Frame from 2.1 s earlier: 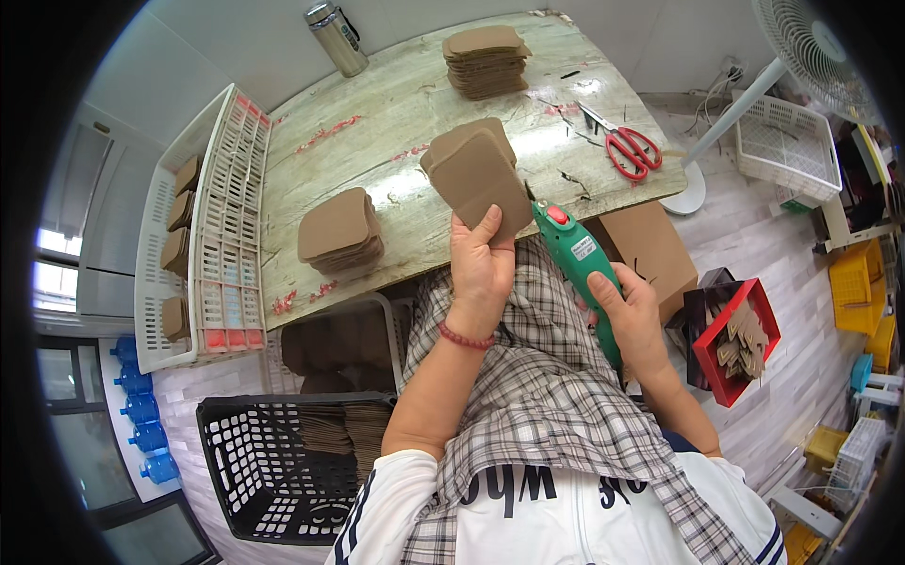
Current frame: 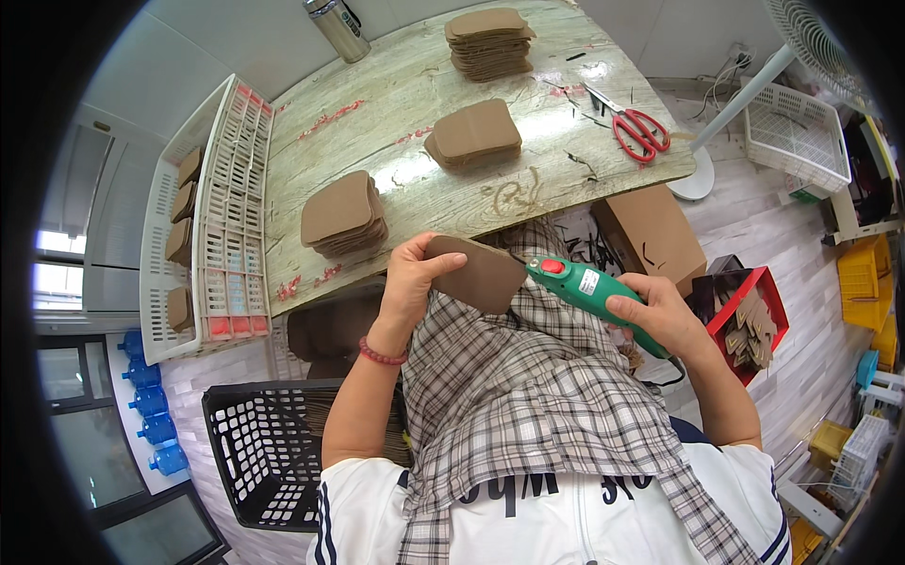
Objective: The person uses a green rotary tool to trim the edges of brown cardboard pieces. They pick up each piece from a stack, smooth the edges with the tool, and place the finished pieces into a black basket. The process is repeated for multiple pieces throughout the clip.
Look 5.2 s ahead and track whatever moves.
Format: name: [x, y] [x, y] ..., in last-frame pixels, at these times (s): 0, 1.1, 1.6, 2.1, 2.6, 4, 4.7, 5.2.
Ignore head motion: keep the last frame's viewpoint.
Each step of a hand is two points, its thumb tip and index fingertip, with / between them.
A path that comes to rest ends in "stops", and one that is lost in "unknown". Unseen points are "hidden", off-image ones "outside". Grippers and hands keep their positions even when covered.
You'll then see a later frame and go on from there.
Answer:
green rotary trimming tool: [594, 292] [585, 274] [592, 279] [587, 260] [586, 240] [624, 272] [609, 277] [600, 289]
brown cardboard piece: [477, 274] [331, 209] stops
brown cardboard piece: [478, 129] [478, 129] [484, 129] [443, 137] [464, 161] [509, 233] [518, 266] [480, 269]
left hand: [461, 258]/[460, 246] [290, 199]/[265, 183] [466, 140]/[451, 114] [447, 154]/[428, 161] [482, 175]/[463, 154] [498, 252]/[503, 213] [504, 275]/[505, 249] [469, 253]/[461, 241]
right hand: [609, 303]/[605, 307] [600, 286]/[598, 292] [601, 287]/[602, 296] [597, 269]/[595, 277] [600, 254]/[594, 267] [636, 288]/[632, 290] [623, 292]/[618, 293] [617, 300]/[614, 308]

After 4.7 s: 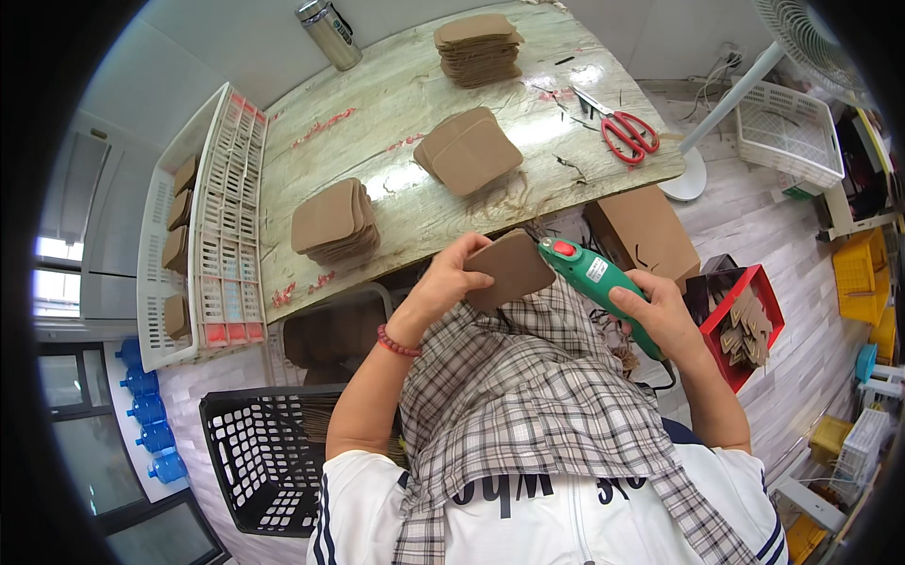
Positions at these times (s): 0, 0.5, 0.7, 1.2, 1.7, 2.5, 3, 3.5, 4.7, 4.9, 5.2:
green rotary trimming tool: [598, 278] [589, 291] [587, 298] [570, 300] [573, 270] [588, 266] [577, 247] [584, 238] [590, 229] [602, 236] [606, 263]
brown cardboard piece: [508, 270] [470, 273] [476, 281] [494, 305] [314, 212] [325, 210] stops
brown cardboard piece: [475, 155] [475, 155] [475, 155] [475, 155] [475, 155] [482, 164] [453, 153] [497, 171] [514, 197] [509, 201] [496, 213]
left hand: [494, 279]/[495, 253] [459, 258]/[451, 247] [468, 267]/[462, 254] [491, 294]/[489, 279] [298, 200]/[293, 182] [471, 185]/[453, 187] [462, 172]/[456, 158] [505, 190]/[497, 170] [525, 213]/[510, 190] [510, 220]/[499, 199] [482, 231]/[479, 205]
right hand: [613, 293]/[608, 294] [606, 301]/[604, 309] [602, 307]/[599, 311] [583, 313]/[584, 312] [588, 281]/[584, 287] [600, 279]/[596, 285] [584, 266]/[580, 272] [594, 254]/[588, 260] [598, 246]/[596, 246] [613, 254]/[608, 258] [623, 281]/[618, 282]

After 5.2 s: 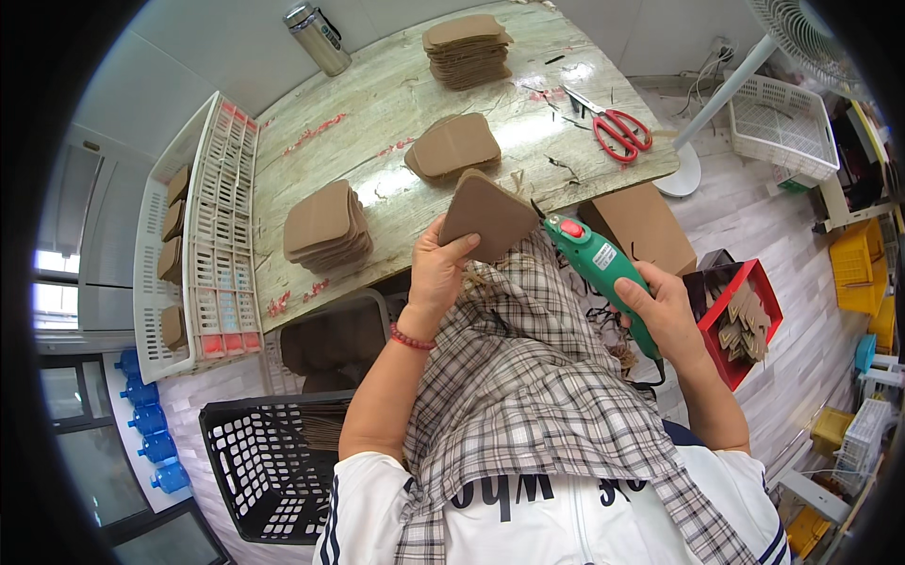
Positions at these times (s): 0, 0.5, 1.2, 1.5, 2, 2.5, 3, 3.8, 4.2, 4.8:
green rotary trimming tool: [601, 264] [588, 273] [586, 288] [588, 293] [571, 298] [577, 271] [576, 291] [558, 300] [577, 271] [572, 288]
brown cardboard piece: [488, 218] [504, 256] [467, 273] [472, 277] [491, 305] [467, 285] [456, 279] [476, 299] [465, 276] [454, 270]
left hand: [475, 235]/[472, 209] [491, 271]/[492, 245] [453, 259]/[451, 244] [455, 263]/[455, 247] [482, 290]/[485, 274] [451, 276]/[450, 252] [440, 270]/[435, 251] [466, 292]/[465, 237] [446, 274]/[439, 254] [439, 277]/[436, 255]
right hand: [618, 282]/[613, 283] [600, 291]/[601, 289] [604, 299]/[602, 305] [605, 306]/[603, 310] [584, 311]/[586, 310] [592, 285]/[589, 287] [588, 307]/[587, 307] [567, 316]/[573, 306] [591, 286]/[588, 285] [587, 304]/[585, 302]

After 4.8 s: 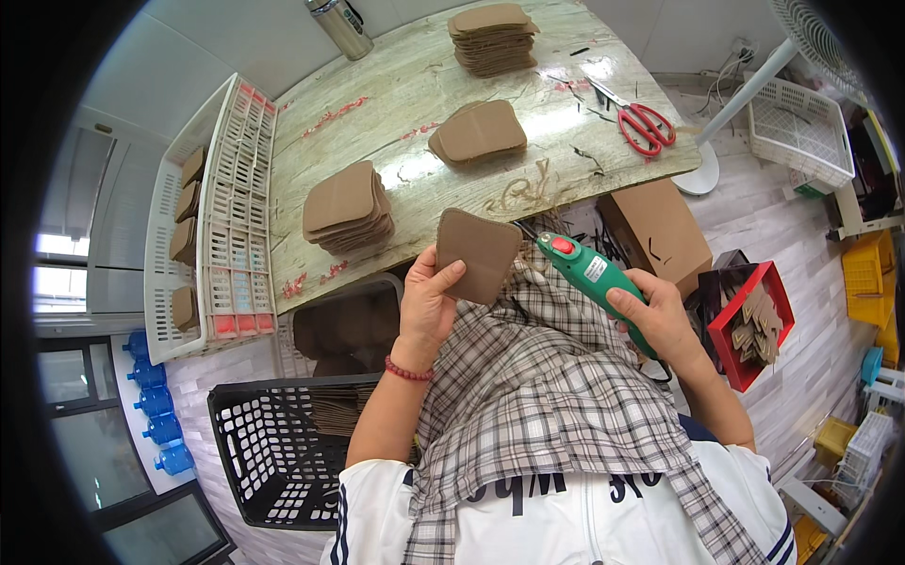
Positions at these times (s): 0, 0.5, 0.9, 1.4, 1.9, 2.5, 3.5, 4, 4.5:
green rotary trimming tool: [595, 278] [604, 274] [604, 269] [599, 263] [595, 260] [575, 270] [536, 231] [456, 194] [491, 180]
brown cardboard piece: [477, 256] [351, 211] [339, 200] [339, 200] [339, 200] hidden hidden hidden hidden
stack of brown cardboard pieces: [348, 209] [348, 209] [348, 209] [348, 209] [348, 209] [330, 233] [364, 234] [364, 211] [360, 212]
left hand: [462, 262]/[460, 240] [333, 211]/[338, 200] [345, 157]/[341, 133] [468, 154]/[455, 118] [334, 191]/[339, 148] [343, 224]/[345, 222] [393, 242]/[352, 198] [406, 225]/[350, 152] [400, 216]/[358, 143]
right hand: [611, 294]/[607, 293] [614, 291]/[611, 287] [618, 287]/[613, 285] [609, 279]/[607, 281] [606, 274]/[604, 278] [585, 286]/[586, 285] [542, 242]/[549, 247] [452, 204]/[478, 208] [493, 190]/[511, 203]

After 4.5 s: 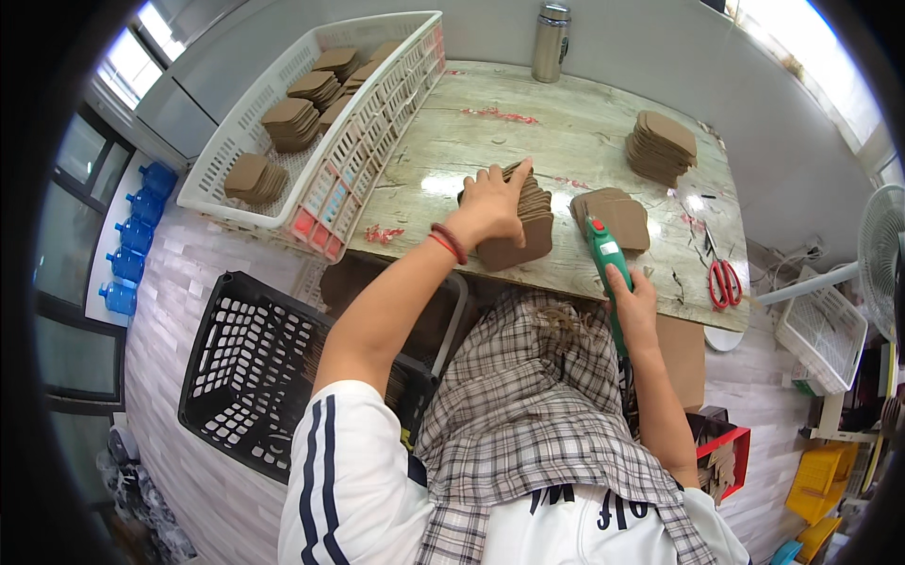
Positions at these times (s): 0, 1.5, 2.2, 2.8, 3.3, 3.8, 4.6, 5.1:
green rotary trimming tool: [609, 260] [656, 323] [658, 346] [658, 354] [650, 343] [657, 338] [673, 336] [680, 354]
stack of brown cardboard pieces: [512, 219] [313, 390] [450, 395] stops
brown cardboard piece: [619, 222] [619, 222] [619, 222] [619, 245] [603, 248] [611, 229] [634, 270] [624, 288]
left hand: [520, 239]/[525, 158] [317, 389]/[277, 413] [419, 268]/[405, 243] [598, 252]/[598, 223] [588, 247]/[582, 242] [608, 242]/[601, 223] [631, 286]/[629, 262] [606, 296]/[613, 275]
right hand: [610, 269]/[610, 286] [667, 335]/[654, 347] [659, 358]/[652, 361] [657, 367]/[655, 367] [650, 356]/[648, 355] [659, 354]/[650, 355] [676, 352]/[665, 353] [687, 372]/[674, 371]

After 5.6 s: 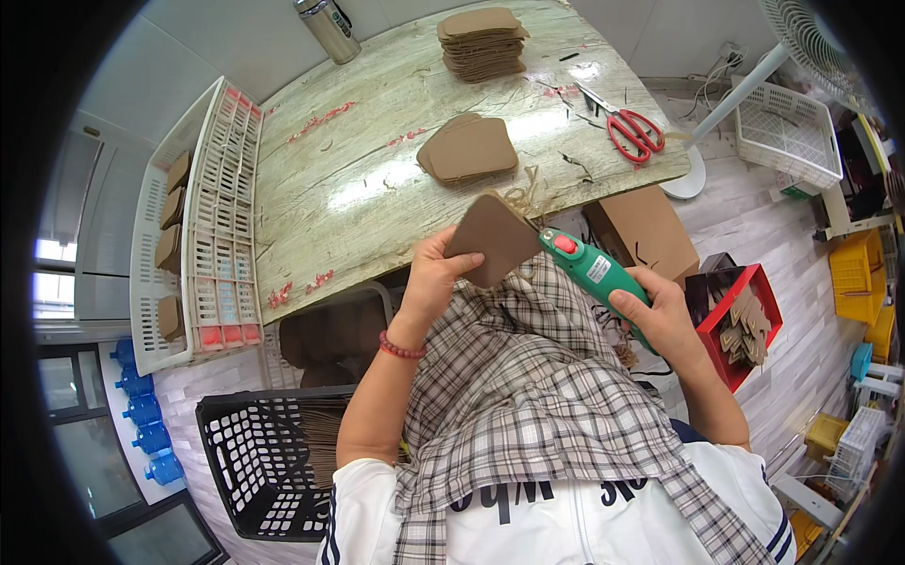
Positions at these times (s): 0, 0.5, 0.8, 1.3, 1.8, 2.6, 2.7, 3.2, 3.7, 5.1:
green rotary trimming tool: [595, 277] [586, 276] [586, 284] [578, 295] [554, 289] [582, 277] [587, 276] [585, 269] [585, 261] [611, 266]
brown cardboard piece: [492, 240] [497, 269] [464, 266] [471, 282] [491, 309] [375, 220] stops
brown cardboard piece: [472, 148] [472, 148] [472, 148] [472, 148] [472, 148] [479, 149] [481, 155] [484, 193] [472, 182] [508, 239]
left hand: [480, 256]/[484, 226] [483, 275]/[485, 247] [450, 256]/[441, 244] [461, 265]/[458, 252] [486, 292]/[490, 266] [457, 161]/[445, 129] [459, 166]/[446, 136] [462, 198]/[442, 197] [481, 196]/[463, 177] [500, 254]/[501, 213]
right hand: [612, 296]/[610, 285] [600, 291]/[598, 287] [604, 294]/[599, 298] [593, 305]/[591, 305] [568, 300]/[566, 300] [595, 291]/[595, 300] [597, 290]/[596, 299] [595, 283]/[592, 288] [595, 277]/[591, 280] [626, 283]/[618, 283]

